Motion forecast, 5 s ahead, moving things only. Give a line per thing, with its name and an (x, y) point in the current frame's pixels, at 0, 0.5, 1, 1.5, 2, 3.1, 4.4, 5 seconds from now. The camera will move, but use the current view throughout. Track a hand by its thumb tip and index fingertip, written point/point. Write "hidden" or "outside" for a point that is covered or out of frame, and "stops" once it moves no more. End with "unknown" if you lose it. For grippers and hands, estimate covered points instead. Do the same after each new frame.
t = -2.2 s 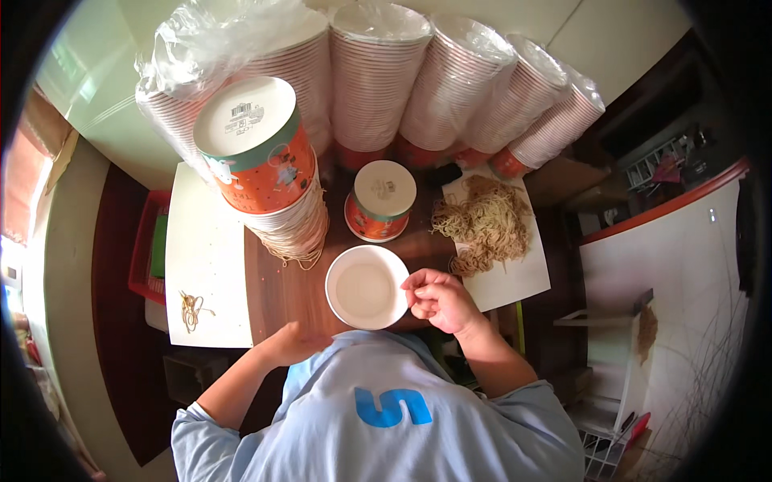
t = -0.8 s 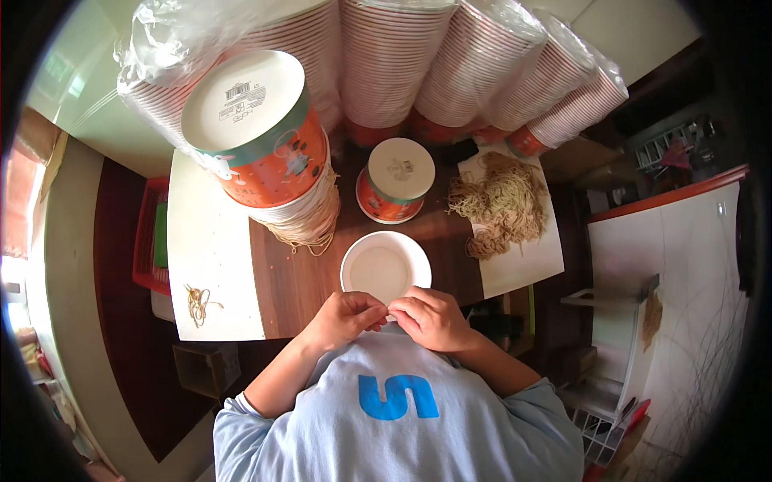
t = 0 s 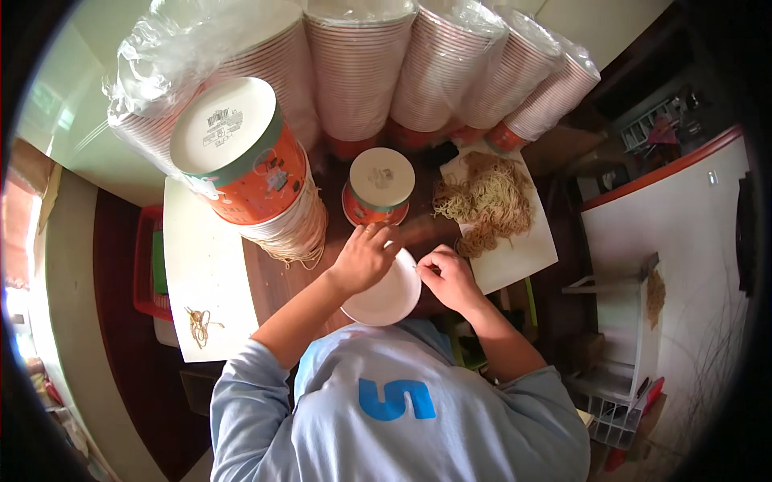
piece of tan twine: (410, 263) (375, 249) (364, 252) (363, 252) (363, 251) (407, 260) (402, 258) (384, 248)
left hand: (390, 258)/(395, 247) (347, 265)/(349, 254) (339, 269)/(340, 258) (347, 263)/(345, 257) (345, 267)/(341, 261) (332, 268)/(342, 265) (343, 267)/(349, 263) (331, 275)/(335, 274)
right hand: (419, 272)/(420, 270) (383, 251)/(387, 249) (372, 255)/(378, 255) (372, 256)/(378, 256) (370, 254)/(376, 254) (359, 267)/(359, 266) (353, 265)/(353, 266) (348, 266)/(348, 262)

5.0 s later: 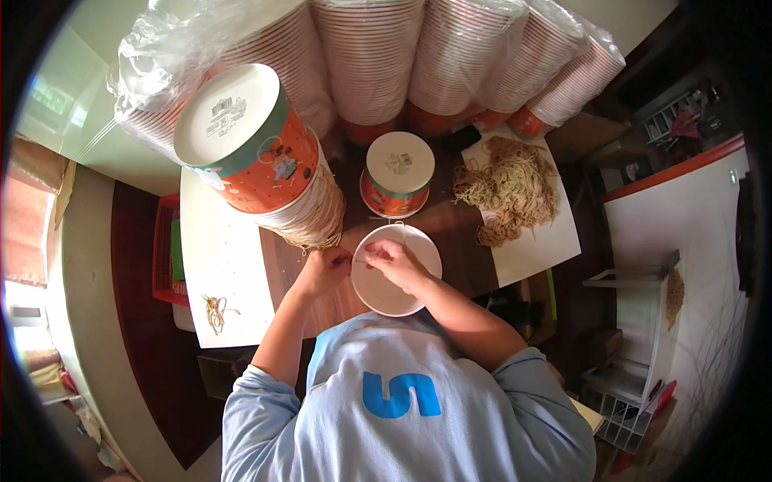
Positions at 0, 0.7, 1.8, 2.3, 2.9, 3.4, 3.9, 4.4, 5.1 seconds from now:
paper bucket with white interior: (396, 272) (396, 253) (368, 239) (382, 230) (376, 234) (375, 231) stops
piece of tan twine: (402, 236) (374, 276) (361, 278) (355, 273) (354, 275) (363, 274) (363, 287) (388, 274) (377, 288)
left hand: (347, 263)/(351, 263) (338, 277)/(346, 280) (353, 286)/(338, 265) (348, 292)/(346, 288) (316, 324)/(310, 320) (358, 281)/(354, 268) (353, 301)/(355, 302) (375, 275)/(382, 283) (366, 282)/(370, 286)
right hand: (365, 255)/(365, 250) (397, 308)/(400, 304) (388, 267)/(386, 283) (399, 262)/(395, 278) (396, 263)/(396, 279) (394, 262)/(395, 275) (402, 261)/(405, 268) (403, 274)/(402, 275) (382, 319)/(384, 315)

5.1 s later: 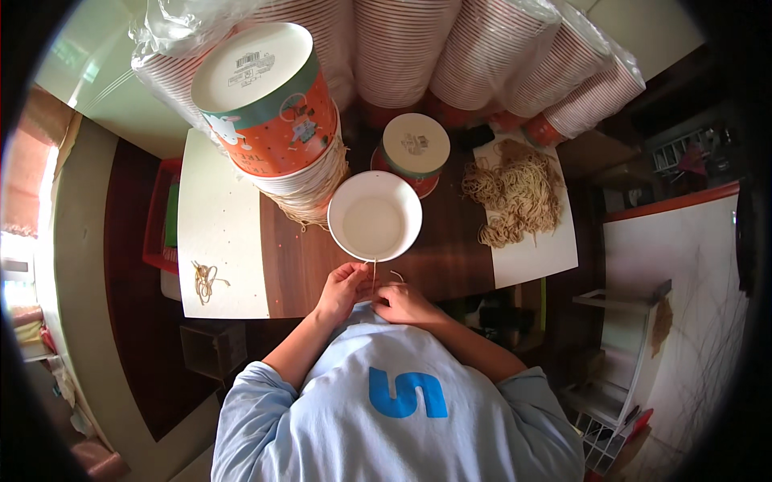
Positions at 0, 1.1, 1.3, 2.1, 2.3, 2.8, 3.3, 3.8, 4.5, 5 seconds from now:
paper bucket with white interior: (374, 216) (373, 217) (374, 218) (375, 218) (374, 218) (370, 221) (369, 230) stops
right hand: (375, 306)/(377, 302) (380, 288)/(374, 286) (381, 287)/(378, 286) (385, 281)/(387, 280) (384, 282)/(387, 280) (382, 268)/(383, 266) (377, 262)/(379, 261) (376, 273)/(374, 266) (389, 270)/(387, 259) (376, 275)/(376, 273)

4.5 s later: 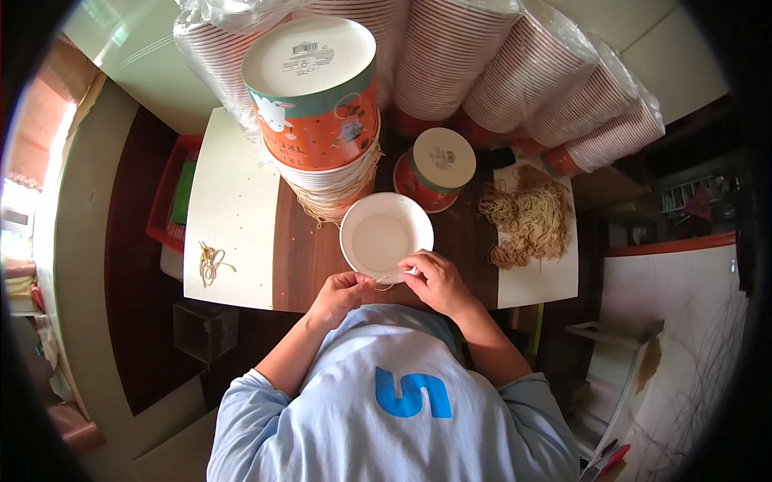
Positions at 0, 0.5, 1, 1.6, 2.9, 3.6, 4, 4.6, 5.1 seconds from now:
piece of tan twine: (388, 278) (379, 284) (366, 288) (354, 274) (353, 285) (355, 285) (354, 284) (356, 286) (350, 290)
left hand: (372, 281)/(375, 285) (370, 282)/(373, 285) (355, 280)/(355, 282) (351, 280)/(351, 275) (346, 283)/(354, 288) (347, 292)/(350, 286) (345, 294)/(349, 287) (351, 294)/(352, 287) (338, 291)/(339, 291)
right hand: (403, 277)/(404, 266) (390, 281)/(391, 279) (382, 289)/(386, 287) (362, 271)/(360, 268) (361, 285)/(359, 282) (361, 285)/(361, 282) (361, 286)/(361, 283) (361, 289)/(362, 285) (364, 298)/(359, 287)

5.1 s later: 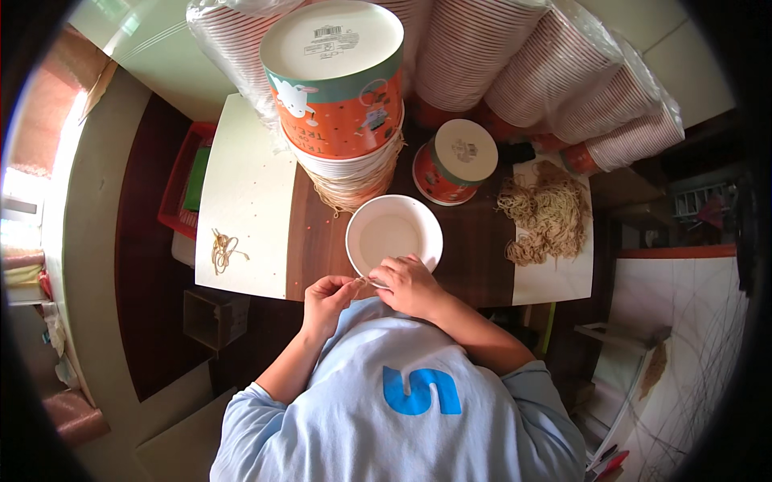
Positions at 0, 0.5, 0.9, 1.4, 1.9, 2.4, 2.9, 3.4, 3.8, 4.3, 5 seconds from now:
paper bucket with white interior: (394, 239) (411, 229) (406, 218) (406, 219) (405, 219) (415, 218) stops
piece of tan twine: (365, 282) (384, 282) (388, 277) (391, 270) (386, 273) (394, 270) (396, 271) (391, 270) (390, 270) (390, 272) (384, 278)
left hand: (353, 282)/(355, 283) (367, 286)/(369, 289) (376, 284)/(375, 285) (380, 278)/(379, 281) (374, 273)/(374, 275) (381, 271)/(378, 274) (392, 281)/(394, 268) (384, 278)/(382, 275) (382, 278)/(385, 273) (377, 275)/(380, 276) (374, 293)/(375, 298)
right hand: (379, 290)/(375, 279) (407, 278)/(409, 274) (393, 285)/(393, 279) (391, 276)/(385, 278) (389, 279)/(386, 278) (394, 276)/(394, 274) (395, 276)/(391, 275) (396, 273)/(394, 277) (396, 274)/(394, 276) (399, 270)/(397, 274) (399, 277)/(400, 277)

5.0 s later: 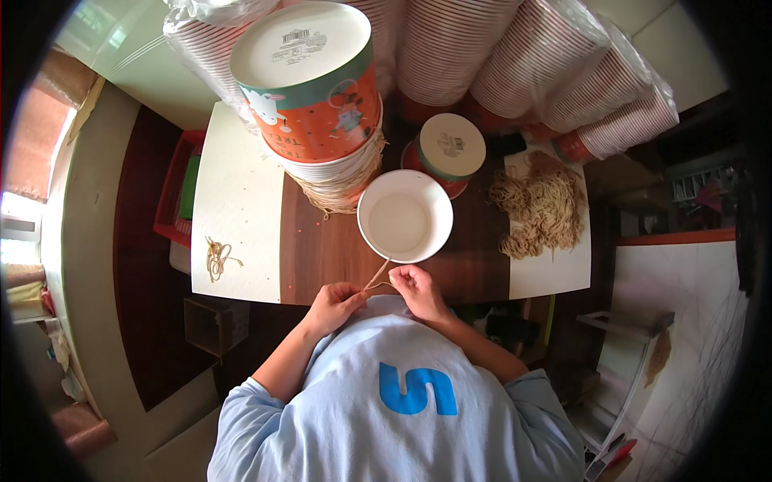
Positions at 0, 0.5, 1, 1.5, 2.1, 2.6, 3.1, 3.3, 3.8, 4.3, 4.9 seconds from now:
paper bucket with white interior: (405, 216) (401, 222) (406, 258) (442, 254) stops
piece of tan twine: (376, 277) (373, 293) (411, 302) (406, 289) (400, 274) (399, 281) (394, 277) (393, 278) (402, 270) (414, 238) (410, 227)
left hand: (366, 293)/(368, 298) (368, 305)/(371, 306) (350, 329)/(355, 325) (388, 264)/(393, 274) (376, 284)/(382, 297) (390, 283)/(393, 295) (387, 274)/(394, 288) (388, 278)/(393, 287) (396, 277)/(399, 269) (393, 241)/(397, 232) (398, 224)/(405, 220)
right hand: (392, 276)/(392, 276) (385, 287)/(380, 281) (442, 293)/(443, 292) (380, 296)/(378, 251) (425, 268)/(426, 265) (393, 291)/(383, 269) (401, 279)/(401, 275) (400, 281)/(400, 277) (409, 274)/(411, 270) (418, 240)/(419, 239) (418, 228)/(419, 229)

